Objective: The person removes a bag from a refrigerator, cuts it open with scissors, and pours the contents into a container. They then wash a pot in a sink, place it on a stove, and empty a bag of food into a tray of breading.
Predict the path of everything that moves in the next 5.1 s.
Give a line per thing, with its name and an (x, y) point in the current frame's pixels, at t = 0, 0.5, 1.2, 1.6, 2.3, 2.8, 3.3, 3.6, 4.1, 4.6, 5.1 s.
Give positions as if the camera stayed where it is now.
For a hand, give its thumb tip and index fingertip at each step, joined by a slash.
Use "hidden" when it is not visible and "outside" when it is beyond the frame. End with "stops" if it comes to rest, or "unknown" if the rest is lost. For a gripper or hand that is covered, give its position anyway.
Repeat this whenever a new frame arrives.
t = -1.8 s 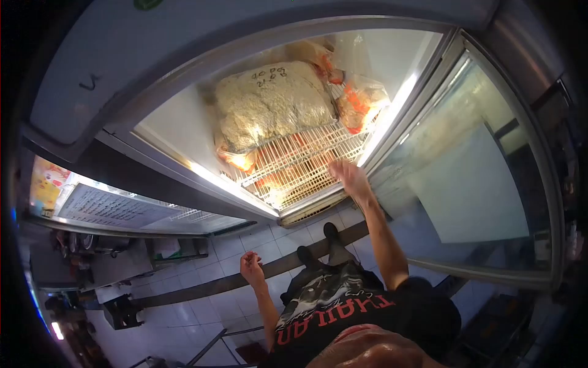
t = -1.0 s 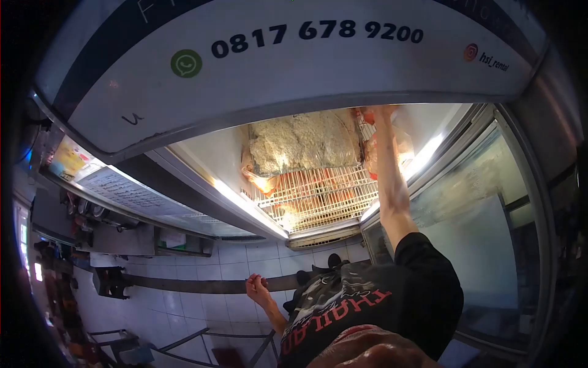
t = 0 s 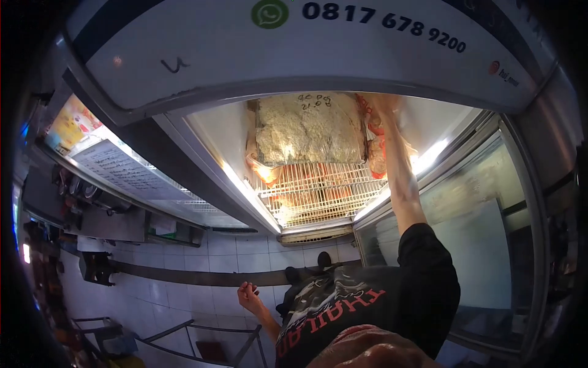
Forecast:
clear plastic food bag with red print: (382, 133) (385, 132) (341, 156) (326, 188) (297, 226) (294, 225) (295, 217) (269, 263) outside outside outside
left hand: (249, 285)/(247, 284) (270, 252)/(271, 250) (324, 191)/(326, 176) (321, 210)/(322, 195) (292, 243)/(271, 223) (290, 246)/(268, 228) (282, 251)/(272, 230) (279, 322)/(233, 301) outside outside outside
right hand: (367, 83)/(374, 78) (395, 76)/(394, 76) (379, 146)/(375, 144) (341, 224)/(349, 190) (298, 243)/(292, 225) (301, 239)/(297, 223) (301, 222)/(299, 204) (267, 264)/(257, 253) outside outside outside

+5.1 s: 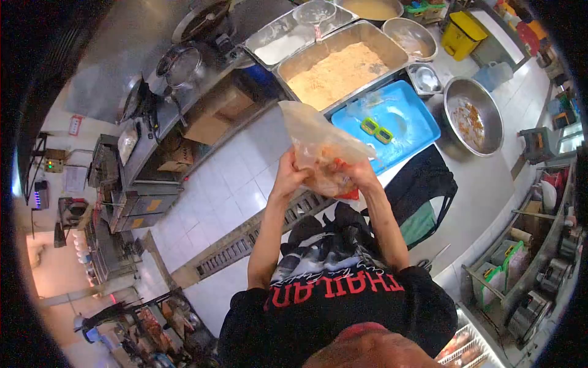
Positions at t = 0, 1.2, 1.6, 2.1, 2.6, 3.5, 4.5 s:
clear plastic food bag with red print: (326, 156) (333, 73) (328, 74) (330, 74) (335, 75) (324, 72) (323, 76)
left hand: (317, 168)/(312, 147) (330, 75)/(332, 76) (326, 83)/(331, 77) (329, 83)/(332, 83) (332, 81)/(338, 80) (319, 64)/(327, 61) (316, 65)/(331, 66)
right hand: (333, 165)/(334, 144) (334, 67)/(336, 69) (332, 66)/(337, 66) (331, 59)/(337, 60) (335, 60)/(342, 61) (330, 61)/(333, 64) (327, 64)/(332, 68)

